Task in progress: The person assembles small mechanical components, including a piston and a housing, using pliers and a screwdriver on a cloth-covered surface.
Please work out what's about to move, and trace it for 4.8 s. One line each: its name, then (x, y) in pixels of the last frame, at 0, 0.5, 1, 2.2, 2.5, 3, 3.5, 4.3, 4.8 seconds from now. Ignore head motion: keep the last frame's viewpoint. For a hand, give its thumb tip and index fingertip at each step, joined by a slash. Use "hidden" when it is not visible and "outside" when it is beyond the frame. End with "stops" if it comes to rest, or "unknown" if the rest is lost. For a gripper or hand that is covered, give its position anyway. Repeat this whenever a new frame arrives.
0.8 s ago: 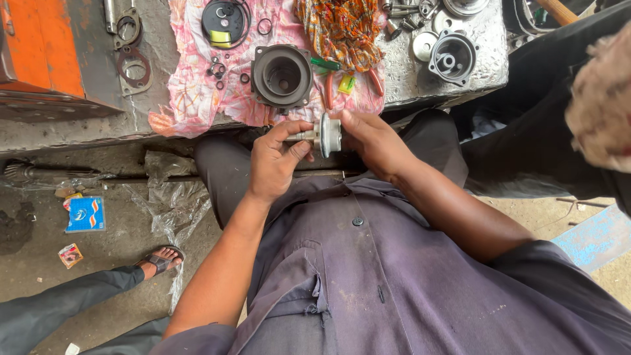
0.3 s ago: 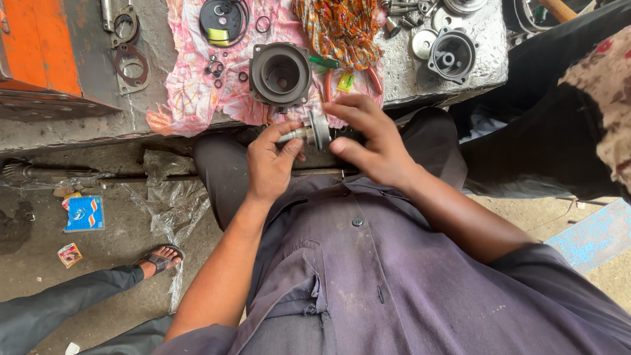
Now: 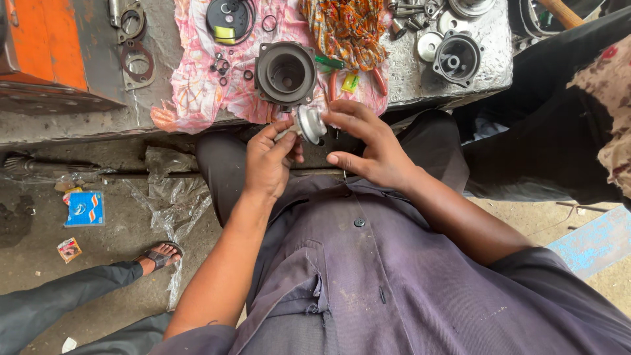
silver metal piston with stem: (309, 125) (294, 119) (268, 13) (288, 7) stops
dark grey metal housing: (285, 73) (285, 73) (285, 73) (285, 73) (285, 73) (285, 73) (294, 56) (290, 71) (293, 76)
orange patterned rag: (344, 30) (344, 30) (344, 30) outside outside outside (365, 10) stops
green-handled screwdriver: (326, 61) (326, 61) (326, 61) (326, 61) (326, 61) (326, 61) (333, 69) (346, 83) (326, 89)
left hand: (293, 134)/(297, 123) (275, 125)/(278, 116) (265, 11)/(257, 4) (339, 63)/(326, 35) outside outside (306, 98)/(288, 68) (257, 76)/(270, 65) (261, 73)/(276, 64)
right hand: (328, 162)/(322, 116) (340, 139)/(335, 113) (356, 132)/(351, 117) (362, 22)/(355, 19) (350, 8)/(342, 3) (354, 20)/(362, 17) (321, 56)/(322, 54) (361, 98)/(358, 86) (331, 95)/(329, 83)

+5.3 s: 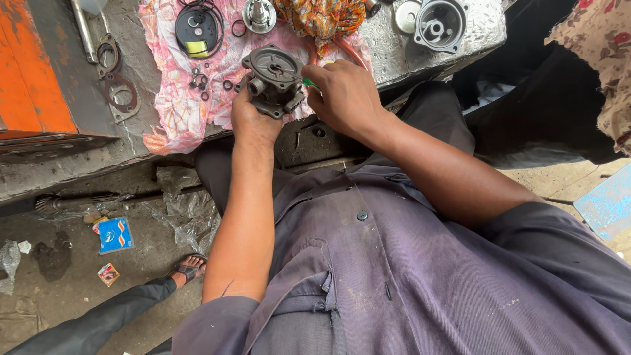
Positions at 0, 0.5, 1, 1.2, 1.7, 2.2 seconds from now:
green-handled screwdriver: (306, 82) (302, 84) (299, 78) (298, 76) (296, 70) (295, 58)
right hand: (310, 92)/(307, 75) (311, 93)/(307, 79) (305, 98)/(307, 90) (303, 99)/(304, 92) (305, 73)/(303, 63) (307, 55)/(304, 48)

